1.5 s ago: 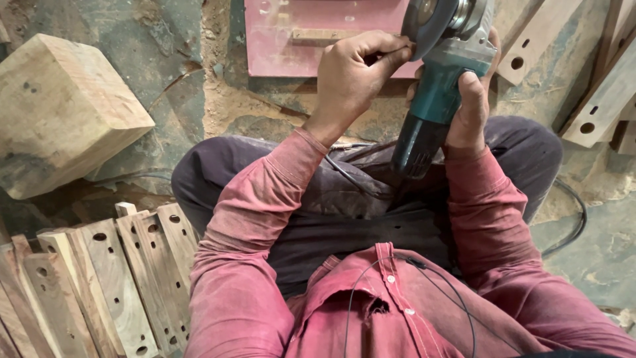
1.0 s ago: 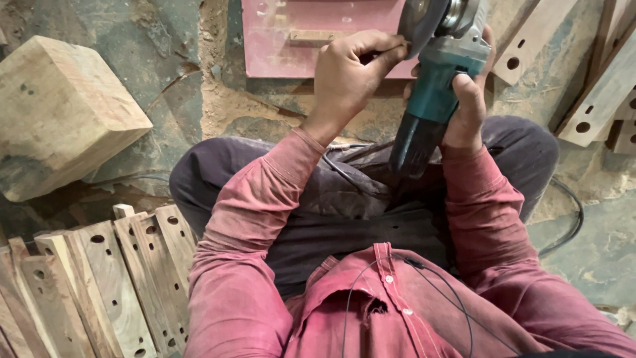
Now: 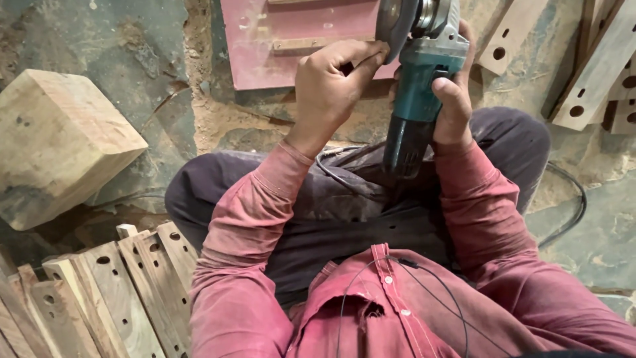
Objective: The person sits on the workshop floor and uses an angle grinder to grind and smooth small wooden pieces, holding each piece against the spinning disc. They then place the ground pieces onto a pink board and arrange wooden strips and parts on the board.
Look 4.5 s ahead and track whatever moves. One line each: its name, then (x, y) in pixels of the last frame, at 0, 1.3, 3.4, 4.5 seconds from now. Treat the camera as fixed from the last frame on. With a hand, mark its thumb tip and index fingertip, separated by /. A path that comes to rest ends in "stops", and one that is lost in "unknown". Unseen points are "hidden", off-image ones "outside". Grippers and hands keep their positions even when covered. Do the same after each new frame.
small wooden piece: (386, 51) (384, 53) (412, 34) (434, 48)
left hand: (379, 56)/(382, 44) (379, 57)/(381, 50) (404, 40)/(411, 26) (433, 40)/(436, 39)
right hand: (439, 82)/(459, 19) (438, 83)/(459, 20) outside (439, 49)/(428, 38)

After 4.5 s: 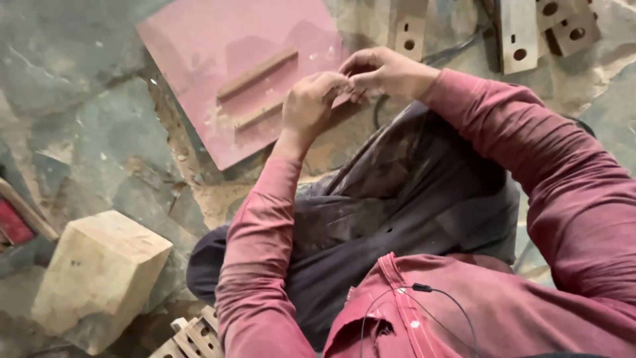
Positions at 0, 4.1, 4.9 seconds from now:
pink board with two wooden rails: (248, 62) (223, 126) (224, 129)
right hand: (351, 83)/(340, 78) (354, 113)/(356, 108) (353, 109)/(351, 105)

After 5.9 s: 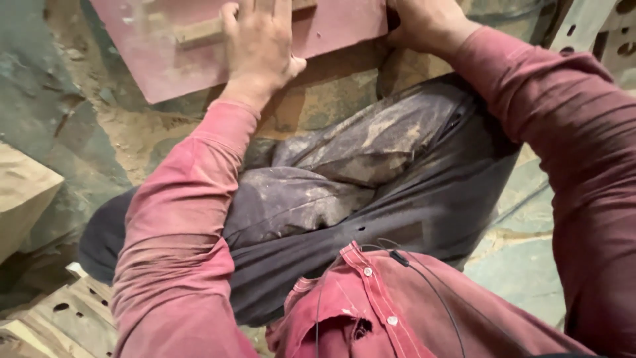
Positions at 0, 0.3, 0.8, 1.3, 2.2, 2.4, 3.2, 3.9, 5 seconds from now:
pink board with two wooden rails: (219, 15) outside outside outside outside outside outside outside outside
left hand: (303, 58)/outside (296, 55)/outside (250, 90)/(204, 45) (207, 29)/(152, 24) (242, 34)/outside (237, 27)/outside (248, 39)/outside (298, 28)/outside (309, 30)/outside

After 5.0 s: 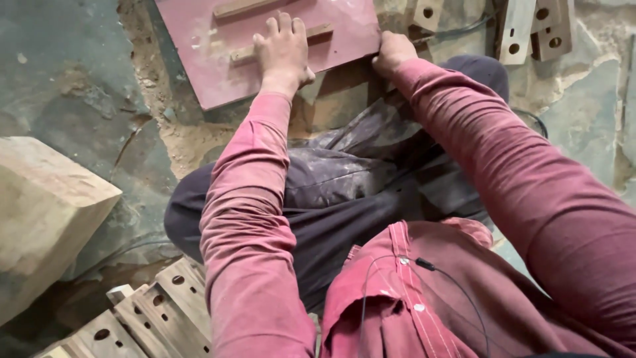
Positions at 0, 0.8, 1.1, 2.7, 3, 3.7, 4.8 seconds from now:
pink board with two wooden rails: (260, 18) (258, 46) (259, 41) outside stops
wooden plank with holes: (191, 303) (191, 303) (191, 303) outside (172, 322) outside outside
left hand: (309, 76)/(293, 18) (308, 74)/(293, 24) (309, 74)/(293, 22) (179, 351)/outside (180, 319)/(154, 335) outside outside

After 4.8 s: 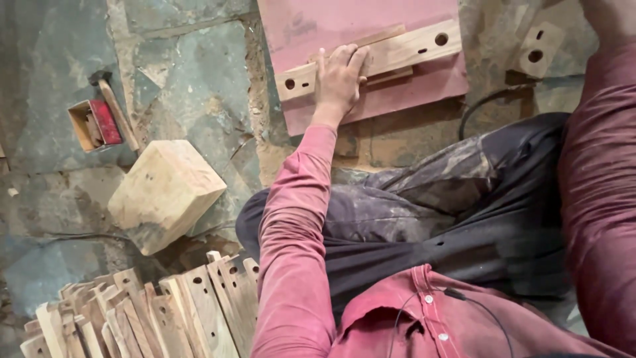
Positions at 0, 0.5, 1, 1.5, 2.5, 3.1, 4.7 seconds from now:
wooden plank with holes: (368, 60) (358, 72) (368, 65) (363, 54) stops
left hand: (361, 77)/(363, 47) (358, 89)/(355, 56) (394, 98)/(387, 50) (401, 106)/(405, 63) (412, 102)/(423, 70) (438, 88)/(442, 85) (431, 77)/(431, 74)

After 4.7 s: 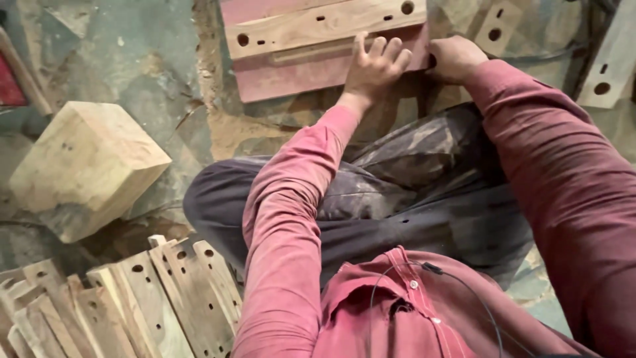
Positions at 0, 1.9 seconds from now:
left hand: (401, 56)/(401, 53) (341, 87)/(328, 65)
right hand: (426, 74)/(435, 58) outside

